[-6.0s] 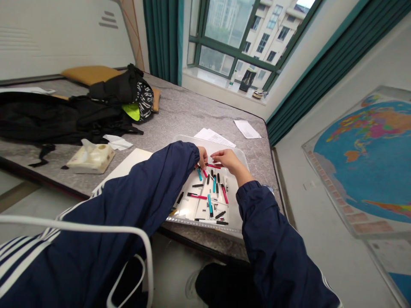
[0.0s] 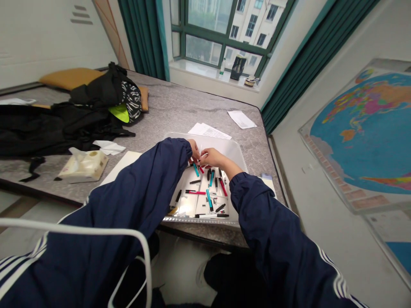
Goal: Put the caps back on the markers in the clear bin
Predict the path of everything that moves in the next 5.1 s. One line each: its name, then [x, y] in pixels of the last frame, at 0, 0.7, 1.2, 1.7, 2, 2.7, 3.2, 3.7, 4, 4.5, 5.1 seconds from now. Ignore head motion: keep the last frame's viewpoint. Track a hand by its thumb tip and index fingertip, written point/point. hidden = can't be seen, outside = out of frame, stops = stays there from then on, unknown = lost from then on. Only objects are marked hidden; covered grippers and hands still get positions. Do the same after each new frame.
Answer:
left hand: [204, 163]/[198, 160] [204, 153]/[212, 145] [202, 151]/[210, 147] [199, 153]/[205, 153] [198, 153]/[204, 153] [198, 153]/[205, 153] [199, 153]/[205, 153] [201, 149]/[206, 150] [200, 138]/[206, 139] [201, 145]/[206, 147] [202, 159]/[205, 154]
right hand: [198, 166]/[200, 159] [182, 183]/[186, 182] [177, 185]/[184, 184] [210, 170]/[212, 170] [212, 174]/[216, 173] [203, 175]/[205, 175] [182, 179]/[185, 179] [190, 167]/[191, 166] [193, 172]/[191, 168] [199, 166]/[201, 163] [202, 152]/[204, 155]

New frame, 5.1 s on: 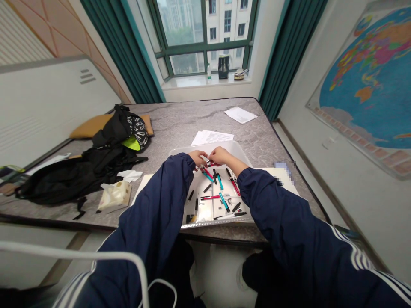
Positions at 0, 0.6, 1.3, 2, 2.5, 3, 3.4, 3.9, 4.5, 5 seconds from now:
left hand: [207, 166]/[210, 160] [212, 157]/[207, 158] [210, 147]/[206, 157] [207, 148]/[207, 156] [209, 153]/[210, 155] [210, 154]/[210, 157] [208, 165]/[207, 161] stops
right hand: [206, 159]/[209, 161] [206, 158]/[208, 163] [210, 193]/[212, 186] [213, 197]/[216, 189] [224, 198]/[226, 192] [215, 197]/[218, 193] [206, 162]/[207, 162] [206, 156]/[208, 155] [210, 183]/[215, 181] [215, 199]/[217, 192]

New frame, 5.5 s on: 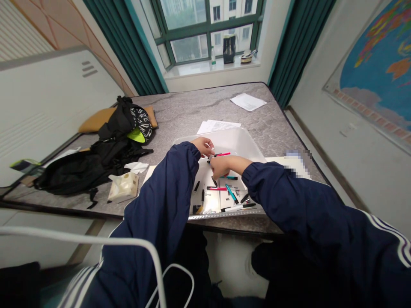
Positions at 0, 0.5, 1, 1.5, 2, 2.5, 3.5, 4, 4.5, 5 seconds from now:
right hand: [216, 181]/[218, 177] [212, 145]/[215, 147] [212, 148]/[214, 147] [212, 144]/[215, 144] [223, 158]/[225, 154] unknown

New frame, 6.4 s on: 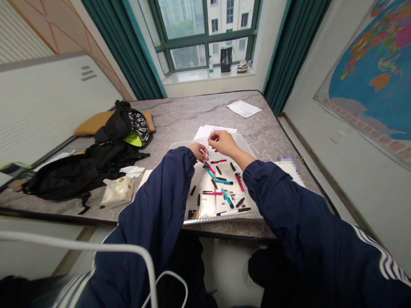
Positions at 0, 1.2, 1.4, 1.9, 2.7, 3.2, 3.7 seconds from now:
left hand: [209, 162]/[207, 157] [208, 161]/[206, 156] [208, 162]/[207, 156] [211, 161]/[208, 155] [213, 145]/[211, 142] [212, 146]/[211, 142] [211, 149]/[211, 145]
right hand: [210, 142]/[210, 142] [214, 172]/[211, 169] [215, 172]/[212, 171] [217, 171]/[217, 169] [211, 170]/[216, 168] [205, 175]/[212, 175] [206, 194]/[217, 194]

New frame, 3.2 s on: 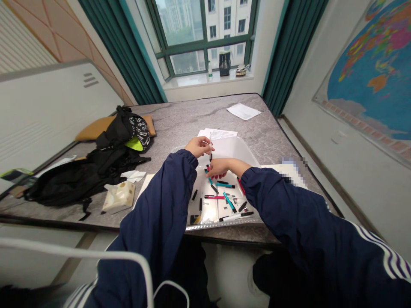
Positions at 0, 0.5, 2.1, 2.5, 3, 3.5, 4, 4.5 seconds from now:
left hand: [212, 149]/[211, 146] [211, 152]/[211, 148] [212, 153]/[212, 149] [215, 153]/[212, 149] [215, 152]/[211, 149] [217, 154]/[213, 150] stops
right hand: [206, 178]/[213, 179] [208, 198]/[218, 198] [207, 192]/[214, 189] [210, 183]/[217, 182] [210, 182]/[215, 181] [200, 210]/[210, 209] [214, 214]/[213, 208] [209, 222]/[202, 218]

